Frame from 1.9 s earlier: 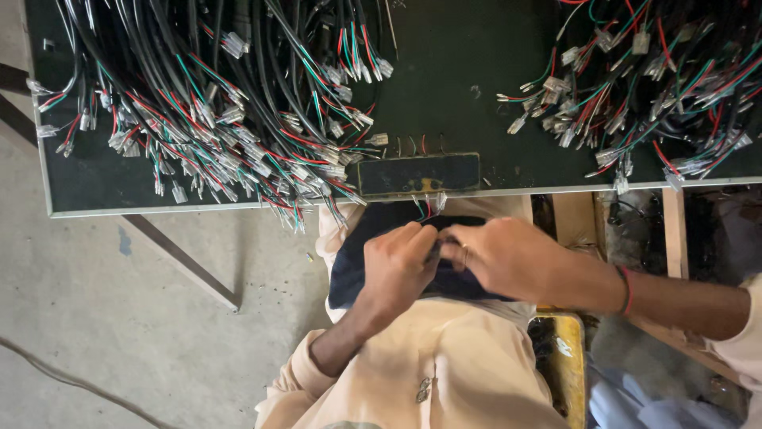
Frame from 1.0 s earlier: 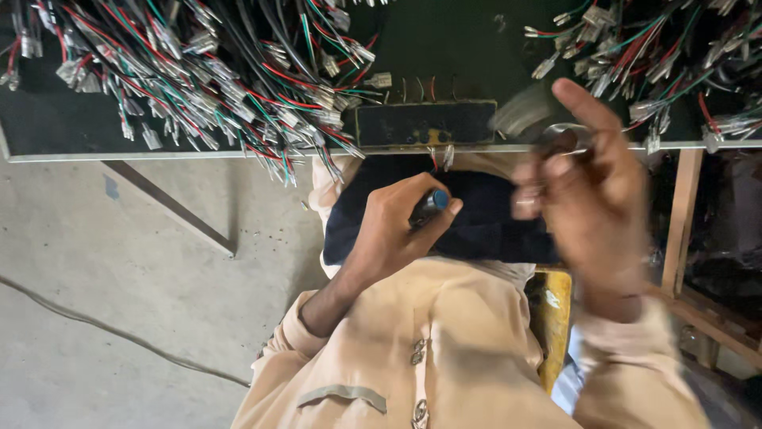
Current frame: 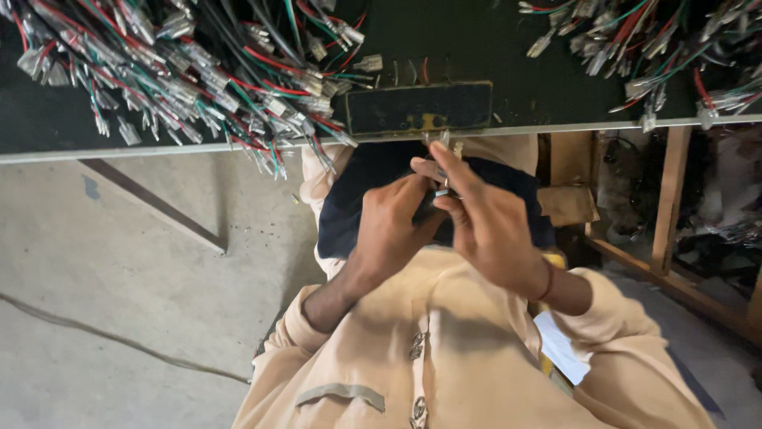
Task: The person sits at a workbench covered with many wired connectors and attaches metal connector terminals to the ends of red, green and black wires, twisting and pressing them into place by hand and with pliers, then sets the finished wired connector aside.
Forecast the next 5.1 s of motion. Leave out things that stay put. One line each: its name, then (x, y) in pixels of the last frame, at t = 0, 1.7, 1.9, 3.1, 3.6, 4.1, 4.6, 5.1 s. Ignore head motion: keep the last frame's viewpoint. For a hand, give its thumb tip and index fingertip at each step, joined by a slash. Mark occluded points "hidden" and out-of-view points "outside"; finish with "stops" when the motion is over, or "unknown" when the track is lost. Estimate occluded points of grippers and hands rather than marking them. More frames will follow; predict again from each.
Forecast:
black key switch with wired cable: hidden hidden hidden hidden hidden outside (501, 221) (474, 205)
right hand: (443, 196)/(439, 141) (450, 169)/(434, 169) (526, 123)/(506, 133) unknown

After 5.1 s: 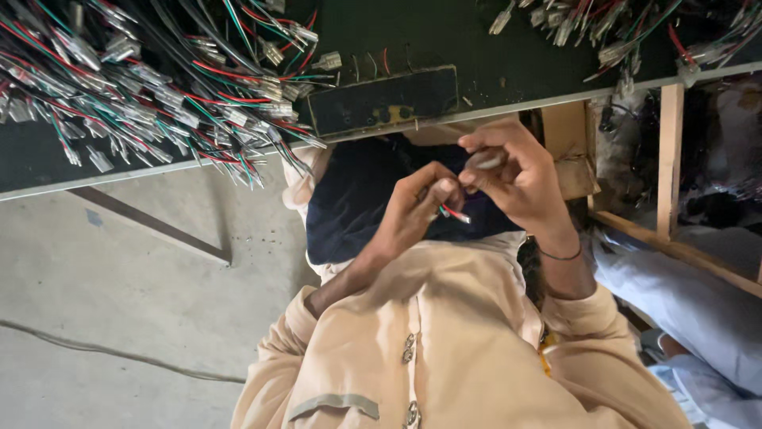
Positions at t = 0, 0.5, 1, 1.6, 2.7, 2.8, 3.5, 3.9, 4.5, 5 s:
black key switch with wired cable: (450, 207) (424, 176) (398, 204) (405, 209) (409, 198) (409, 198) (398, 201) (403, 202) (399, 203) (397, 196)
left hand: (453, 180)/(460, 182) (428, 177)/(433, 171) (388, 163)/(393, 158) (393, 162)/(396, 162) (404, 139)/(408, 150) (403, 137)/(407, 149) (374, 145)/(378, 147) (383, 143)/(389, 150) (382, 143)/(383, 149) (384, 134)/(385, 145)
right hand: (466, 170)/(470, 145) (470, 154)/(456, 138) (420, 144)/(415, 151) (417, 136)/(411, 143) (417, 142)/(413, 149) (414, 138)/(411, 146) (389, 141)/(385, 139) (391, 137)/(386, 135) (388, 137)/(383, 137) (390, 141)/(387, 141)

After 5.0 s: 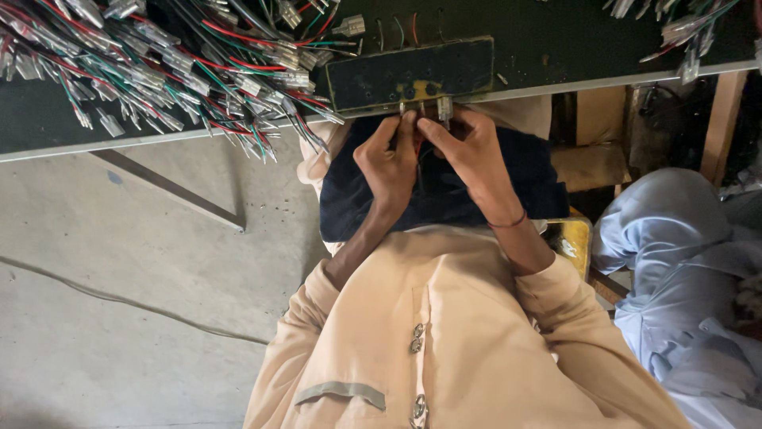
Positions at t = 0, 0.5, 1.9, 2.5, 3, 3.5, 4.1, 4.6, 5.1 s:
black key switch with wired cable: (420, 176) (413, 186) (419, 182) (417, 185) (424, 153) (414, 186) (465, 184) (469, 180) (470, 177)
left hand: (410, 107)/(410, 119) (380, 116)/(388, 131) (387, 144)/(397, 139) (405, 124)/(391, 126) (438, 136)/(410, 127) (392, 124)/(392, 138) (396, 121)/(395, 133) (395, 123)/(394, 135) (391, 112)/(390, 125)
right hand: (417, 115)/(414, 116) (397, 122)/(396, 121) (424, 165)/(383, 139) (415, 139)/(376, 122) (410, 133)/(388, 112) (463, 153)/(448, 131) (544, 176)/(542, 149) (555, 170)/(553, 144) (554, 174)/(558, 150)

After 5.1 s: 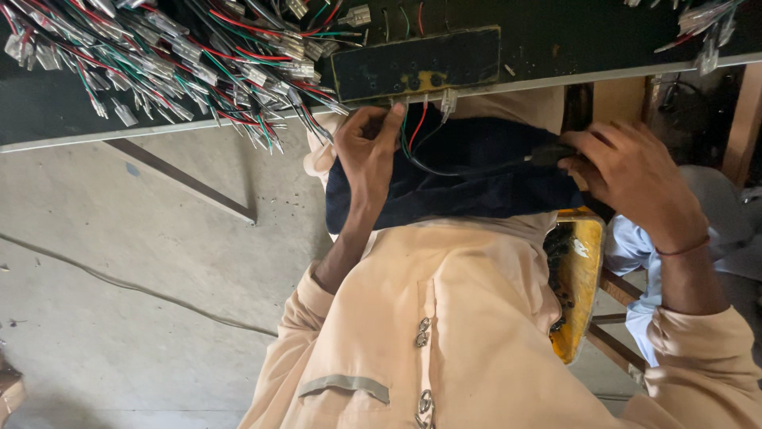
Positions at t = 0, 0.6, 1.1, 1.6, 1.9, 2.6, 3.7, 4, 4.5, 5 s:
black key switch with wired cable: (479, 170) (460, 172) (449, 158) (453, 172) (495, 190) (510, 186) (504, 182) (508, 187) (503, 185) (507, 179)
black-headed key with metal ring: hidden hidden hidden (601, 170) (620, 191) (639, 193) (623, 191) stops
left hand: (399, 104)/(397, 116) (566, 179)/(596, 106) (558, 177)/(539, 161) (559, 213)/(564, 160) (404, 138)/(389, 136) (448, 106)/(430, 107) (447, 100)/(431, 113) (448, 102)/(433, 117) (450, 101)/(433, 116) (442, 114)/(433, 107)
right hand: (565, 169)/(570, 144) (579, 165)/(589, 137) (604, 170)/(595, 142) (620, 202)/(612, 177) (642, 202)/(628, 172) (655, 204)/(644, 175) (638, 208)/(630, 175) (640, 209)/(634, 181) (642, 210)/(631, 179) (633, 205)/(633, 178)

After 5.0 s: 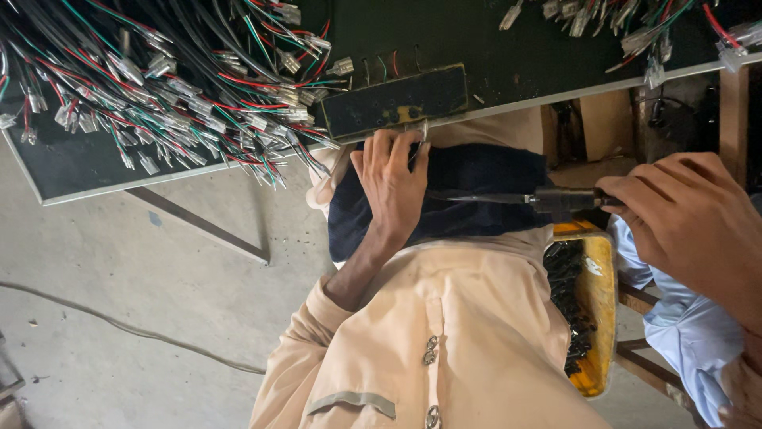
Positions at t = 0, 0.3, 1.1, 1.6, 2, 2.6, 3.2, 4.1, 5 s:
black key switch with wired cable: (493, 198) (493, 198) (495, 201) (494, 201) (494, 201) (494, 203) (474, 204) (438, 213) (446, 207)
black-headed key with metal ring: (608, 200) (611, 200) (611, 203) (611, 203) (612, 203) (609, 205) (552, 209) hidden hidden
left hand: (428, 145)/(419, 139) (427, 147)/(419, 149) (430, 148)/(420, 158) (427, 148)/(418, 156) (431, 149)/(421, 158) (429, 150)/(419, 159) (426, 145)/(417, 154) (415, 182)/(418, 172) (422, 149)/(419, 162)
right hand: (615, 213)/(611, 188) (618, 212)/(613, 185) (616, 216)/(612, 189) (617, 215)/(614, 190) (617, 215)/(615, 192) (617, 218)/(612, 192) (561, 228)/(546, 199) (427, 140)/(420, 146) (433, 119)/(425, 130)

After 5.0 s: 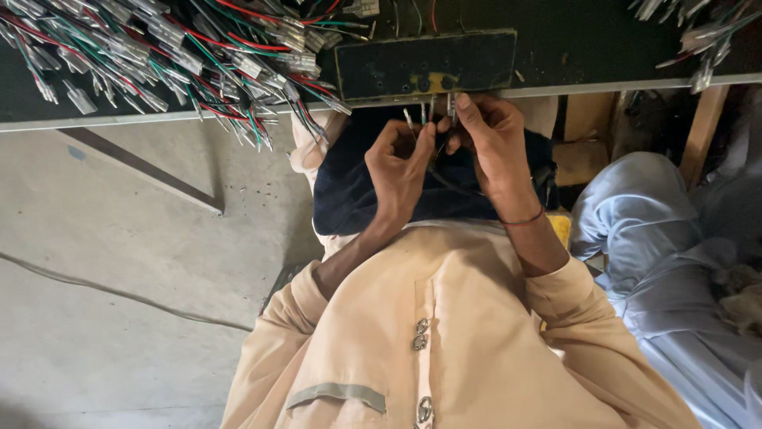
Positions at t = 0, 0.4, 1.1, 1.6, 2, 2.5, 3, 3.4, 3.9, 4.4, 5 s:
black key switch with wired cable: (452, 187) (454, 189) (454, 190) (455, 185) (448, 180) (449, 179) (445, 179) (460, 180) (469, 180) (484, 150) (467, 144)
black-headed key with metal ring: hidden hidden hidden hidden hidden hidden hidden hidden (550, 184) (599, 165) (602, 160)
left hand: (433, 118)/(427, 132) (432, 123)/(424, 137) (433, 127)/(426, 141) (438, 114)/(431, 121) (414, 120)/(409, 126) (416, 105)/(419, 114) (405, 115)/(401, 139) (401, 104)/(404, 130) (394, 91)/(414, 106) (411, 135)/(401, 142) (564, 163)/(571, 154)
right hand: (457, 86)/(441, 97) (457, 90)/(440, 105) (461, 91)/(438, 106) (444, 108)/(433, 112) (430, 101)/(426, 92) (426, 108)/(419, 104) (427, 105)/(423, 95) (470, 131)/(464, 124) (544, 170)/(536, 149) (579, 170)/(577, 149) (611, 180)/(617, 144)

